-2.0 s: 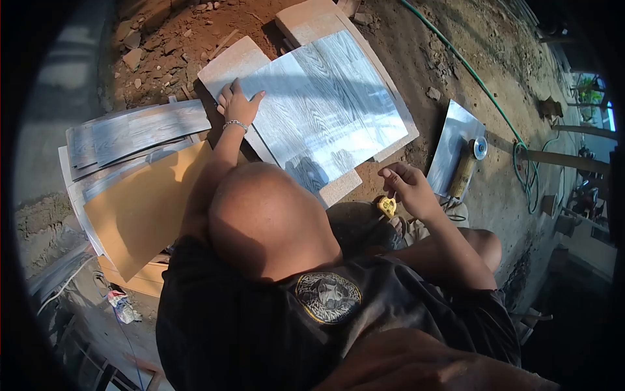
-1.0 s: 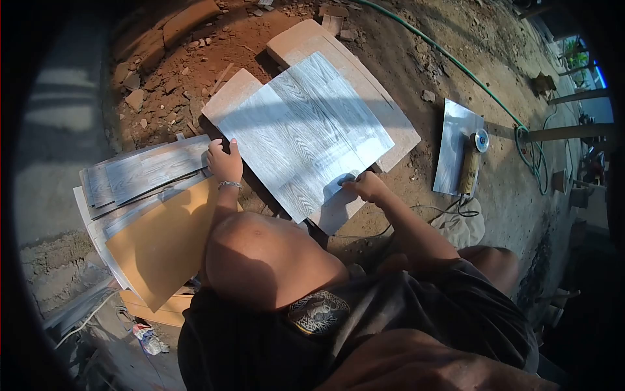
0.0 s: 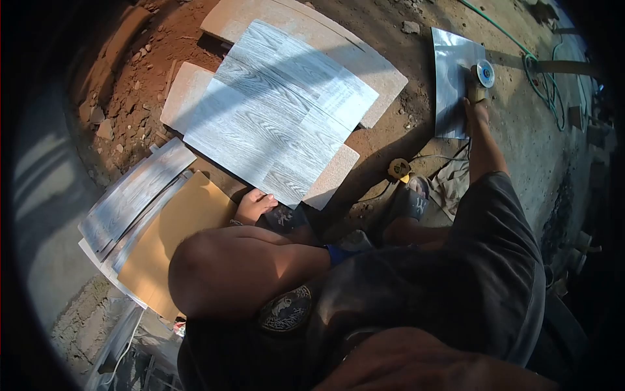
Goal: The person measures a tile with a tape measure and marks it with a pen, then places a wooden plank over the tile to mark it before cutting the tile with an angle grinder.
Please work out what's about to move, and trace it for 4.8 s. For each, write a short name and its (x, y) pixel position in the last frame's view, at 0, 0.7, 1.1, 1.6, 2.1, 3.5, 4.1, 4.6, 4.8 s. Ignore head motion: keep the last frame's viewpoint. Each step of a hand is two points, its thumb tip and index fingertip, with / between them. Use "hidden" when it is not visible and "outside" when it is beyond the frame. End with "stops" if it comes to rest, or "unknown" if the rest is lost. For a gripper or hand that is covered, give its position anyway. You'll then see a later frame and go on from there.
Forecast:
yellow angle grinder: (478, 90) (417, 74) (246, 81) (218, 77) (232, 83) stops
left hand: (270, 192)/(272, 192) (296, 128)/(288, 116) (293, 137)/(272, 134) (218, 78)/(227, 70) (234, 88)/(235, 79) stops
right hand: (464, 97)/(479, 103) (412, 80)/(410, 83) (251, 96)/(254, 94) (233, 97)/(240, 81) (241, 105)/(249, 84) stops

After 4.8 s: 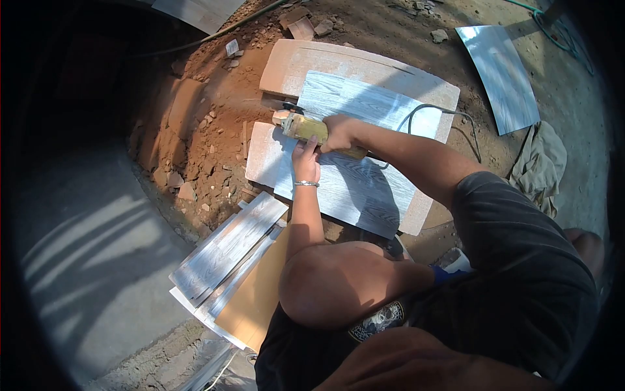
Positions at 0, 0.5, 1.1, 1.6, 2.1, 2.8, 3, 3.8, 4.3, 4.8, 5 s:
yellow angle grinder: (311, 130) (312, 129) (317, 131) (324, 133) (332, 136) (342, 140) (345, 141) (362, 146) (372, 150) (382, 154) (384, 155)
left hand: (313, 136)/(313, 130) (314, 136)/(313, 130) (346, 202)/(324, 166) (349, 206)/(334, 166) (349, 205)/(335, 161) (350, 206)/(334, 160) (351, 206)/(333, 160) (353, 204)/(326, 160) stops
right hand: (321, 152)/(328, 132) (323, 152)/(328, 132) (329, 152)/(331, 135) (337, 153)/(339, 137) (343, 157)/(350, 139) (356, 161)/(361, 144) (359, 162)/(364, 145) (376, 168)/(379, 151) (386, 172)/(388, 156) (395, 175)/(397, 158) (397, 177)/(400, 159)

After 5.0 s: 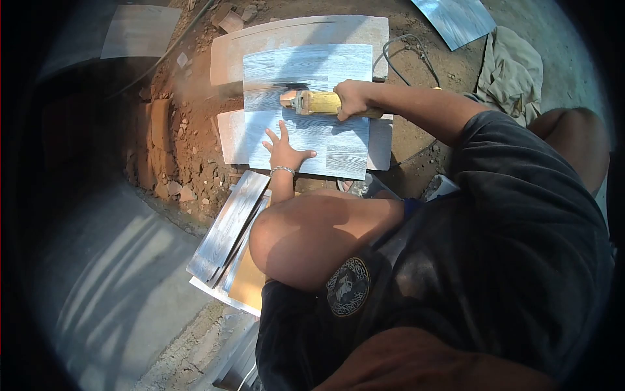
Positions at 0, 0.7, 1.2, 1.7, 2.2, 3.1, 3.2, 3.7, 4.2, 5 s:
yellow angle grinder: (324, 103) (332, 103) (338, 103) (346, 103) (354, 104) (367, 106) (369, 106) (377, 107) (387, 109) (423, 105)
right hand: (341, 118)/(343, 102) (350, 118)/(349, 103) (355, 119)/(356, 104) (364, 119)/(363, 104) (373, 121)/(370, 106) (388, 123)/(381, 109) (388, 123)/(385, 110) (396, 123)/(389, 110) (406, 127)/(401, 111) (443, 126)/(439, 112)

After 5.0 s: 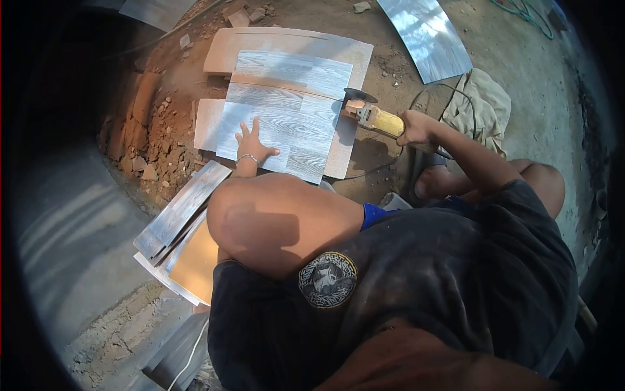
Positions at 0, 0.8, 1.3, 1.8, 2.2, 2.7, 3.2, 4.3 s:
yellow angle grinder: (386, 121) (242, 92) (242, 92) (242, 94) (243, 94) stops
left hand: (278, 154)/(254, 117) (274, 150)/(246, 112) (270, 139)/(241, 104) (271, 138)/(241, 104) (271, 143)/(244, 110) (271, 163)/(263, 118) stops
right hand: (400, 141)/(399, 130) (254, 104)/(256, 91) (253, 105)/(258, 93) (252, 106)/(258, 96) (252, 106)/(261, 97) stops

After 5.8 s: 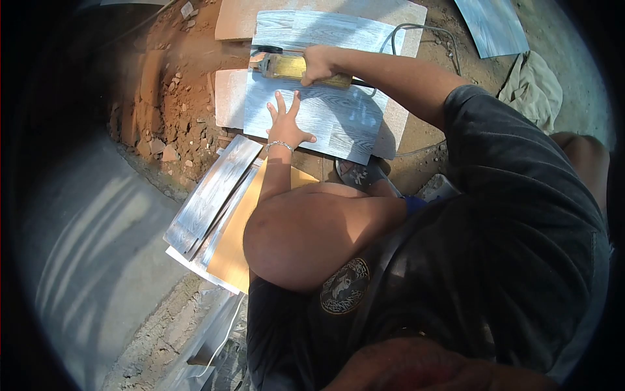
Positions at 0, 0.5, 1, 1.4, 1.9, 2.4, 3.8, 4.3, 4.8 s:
yellow angle grinder: (292, 66) (304, 68) (313, 69) (318, 71) (324, 72) (332, 73) (340, 76) (342, 76) (349, 78)
left hand: (313, 142)/(298, 91) (313, 141)/(299, 91) (313, 143)/(298, 92) (322, 148)/(305, 102) (324, 147)/(304, 102) unknown
right hand: (306, 84)/(318, 73) (319, 87)/(329, 73) (331, 88)/(338, 72) (332, 88)/(342, 75) (342, 91)/(346, 76) (347, 91)/(356, 78) (355, 95)/(361, 78) (356, 96)/(361, 79) (365, 98)/(366, 80)

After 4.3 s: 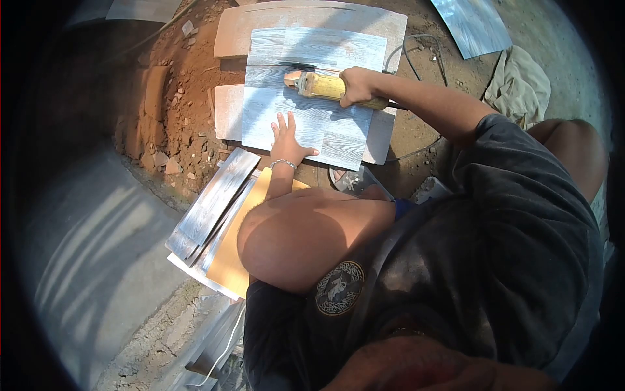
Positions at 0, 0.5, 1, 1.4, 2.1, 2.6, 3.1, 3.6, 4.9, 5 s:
yellow angle grinder: (329, 87) (336, 88) (359, 92) (342, 88) (352, 91) (358, 93) (377, 97) (380, 98) (399, 104) (394, 104)
right hand: (343, 105)/(347, 88) (351, 105)/(353, 90) (375, 111)/(371, 94) (357, 106)/(357, 90) (366, 109)/(373, 97) (374, 111)/(380, 100) (393, 118)/(394, 108) (395, 120)/(397, 109) (416, 127)/(413, 113) (410, 126)/(404, 111)

